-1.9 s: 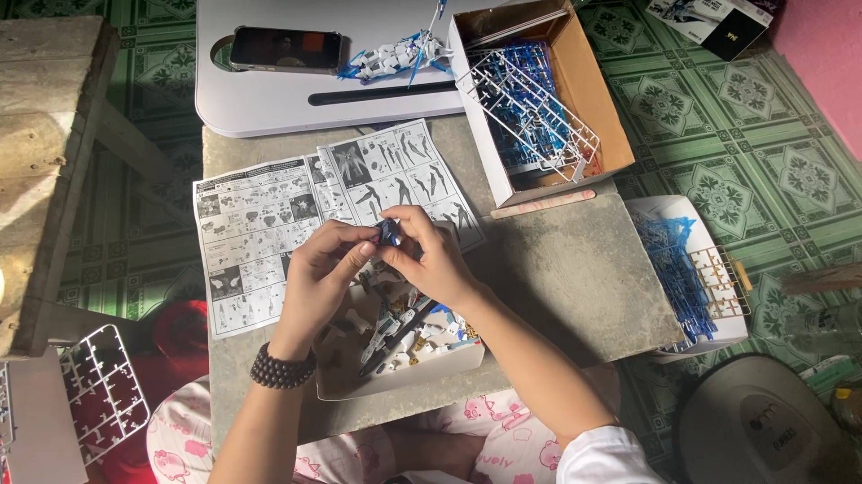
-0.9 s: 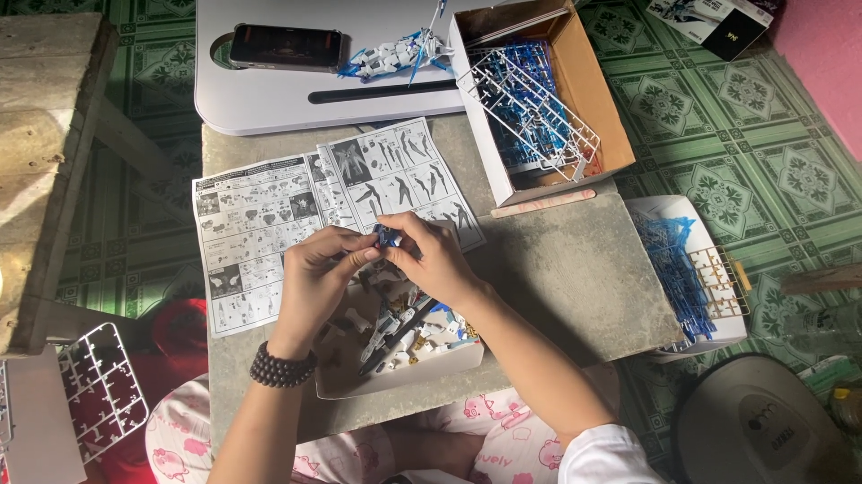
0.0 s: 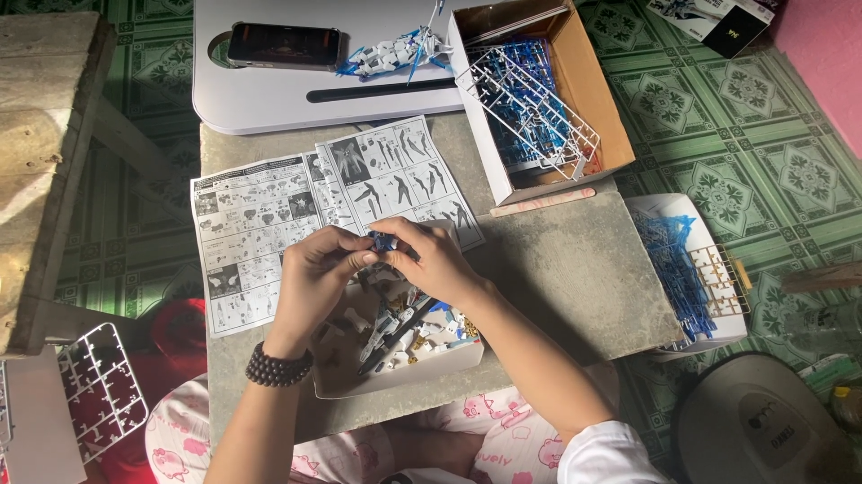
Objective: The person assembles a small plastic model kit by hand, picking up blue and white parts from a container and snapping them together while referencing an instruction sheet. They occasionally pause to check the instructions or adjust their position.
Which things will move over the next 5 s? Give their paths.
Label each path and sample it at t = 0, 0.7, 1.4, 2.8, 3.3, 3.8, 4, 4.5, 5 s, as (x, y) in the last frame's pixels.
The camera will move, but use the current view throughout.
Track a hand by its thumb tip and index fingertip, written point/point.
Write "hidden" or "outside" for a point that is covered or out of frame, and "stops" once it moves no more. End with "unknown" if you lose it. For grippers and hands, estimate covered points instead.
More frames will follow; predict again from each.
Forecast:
small dark blue model part: (384, 242) (387, 239) (381, 256) (382, 269) (394, 224) (392, 216) (391, 213) (388, 219) (400, 208)
left hand: (378, 256)/(370, 250) (385, 256)/(370, 216) (392, 271)/(383, 235) (396, 285)/(396, 248) (377, 255)/(358, 199) (384, 256)/(380, 214) (383, 254)/(379, 215) (378, 252)/(377, 214) (383, 272)/(380, 260)
right hand: (382, 252)/(375, 228) (408, 230)/(375, 221) (392, 238)/(383, 272) (395, 265)/(403, 303) (393, 239)/(383, 210) (390, 228)/(381, 199) (391, 223)/(379, 196) (393, 221)/(380, 201) (398, 213)/(394, 200)

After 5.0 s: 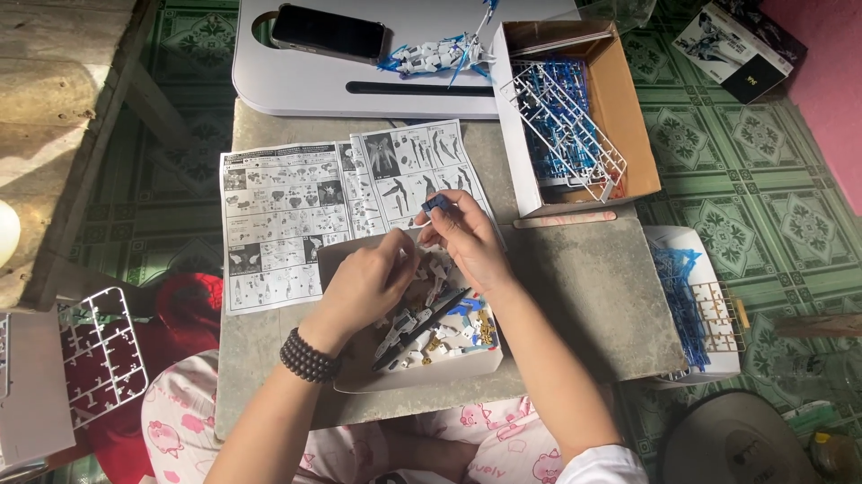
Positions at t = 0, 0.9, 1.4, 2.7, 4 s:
small dark blue model part: (436, 204) (434, 217) (435, 217) (429, 223) (438, 218)
left hand: (410, 266)/(408, 253) (404, 266)/(413, 253) (417, 281)/(416, 266) (417, 280)/(418, 267) (412, 310)/(440, 307)
right hand: (435, 210)/(429, 196) (429, 220)/(420, 219) (430, 220)/(422, 215) (423, 228)/(417, 223) (443, 209)/(427, 205)

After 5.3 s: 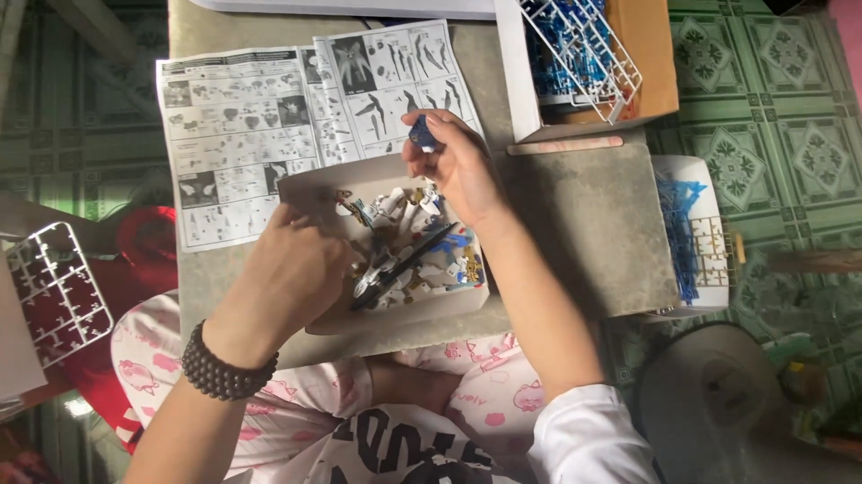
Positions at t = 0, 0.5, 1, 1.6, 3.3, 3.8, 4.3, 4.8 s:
small dark blue model part: (424, 133) (474, 122) (476, 125) (482, 136) (494, 140) (463, 138) (459, 136) (454, 130)
left hand: (337, 254)/(329, 274) (363, 251)/(380, 228) (379, 241)/(404, 221) (342, 262)/(359, 236) unknown
right hand: (433, 118)/(409, 116) (493, 120)/(476, 100) (497, 113)/(472, 109) (494, 114)/(468, 124) (505, 123)/(482, 137) (469, 131)/(456, 133) (464, 130)/(452, 126) (462, 123)/(450, 122)

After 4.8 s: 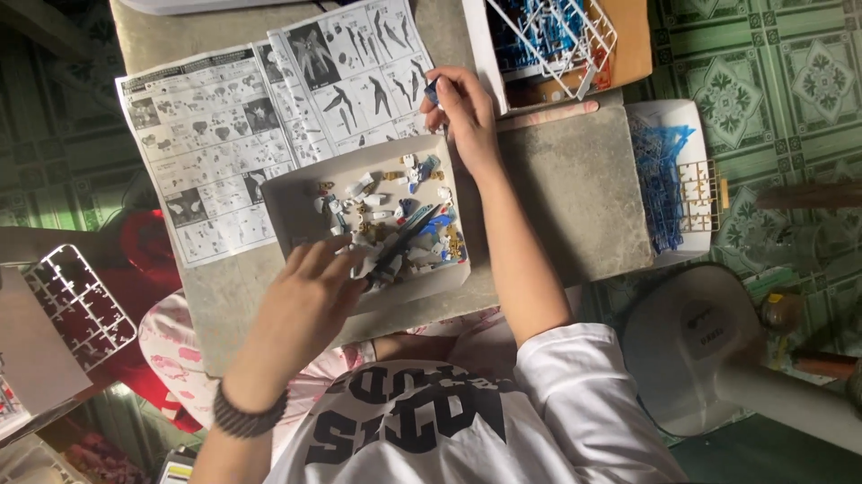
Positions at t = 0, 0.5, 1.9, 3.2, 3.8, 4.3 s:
small dark blue model part: (432, 91) (436, 98) (442, 93) (474, 148) (482, 242) (459, 312)
left hand: (363, 285)/(368, 251) (412, 275)/(412, 233) (434, 213)/(440, 189) (259, 329)/(249, 312) (253, 338)/(245, 323) (270, 314)/(255, 302)
right hand: (441, 84)/(428, 80) (443, 85)/(426, 90) (452, 75)/(430, 78) (483, 140)/(477, 128) (476, 251)/(494, 230) (448, 320)/(457, 301)

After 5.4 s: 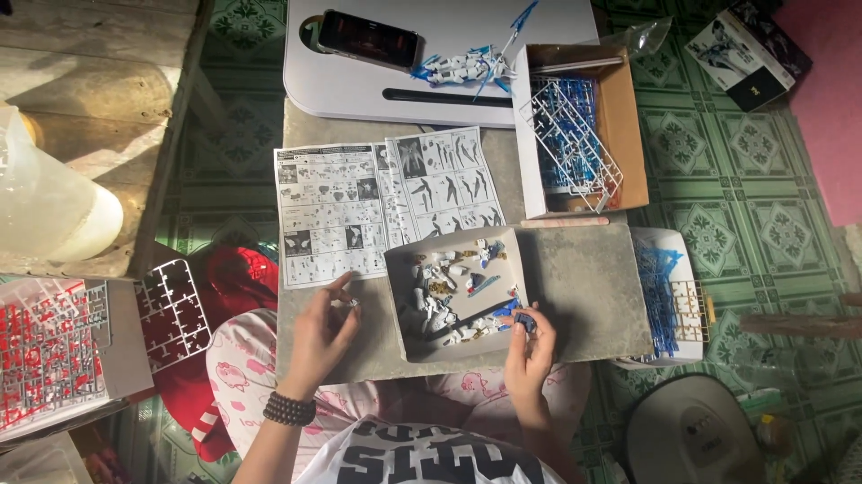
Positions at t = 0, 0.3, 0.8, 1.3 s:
small dark blue model part: (527, 323) (524, 319) (517, 315) (552, 298)
shallow white box of loose parts: (457, 293) (457, 293) (445, 286) (441, 285)
right hand: (518, 328)/(525, 313) (514, 327)/(524, 311) (514, 323)/(519, 305) (556, 302)/(554, 289)

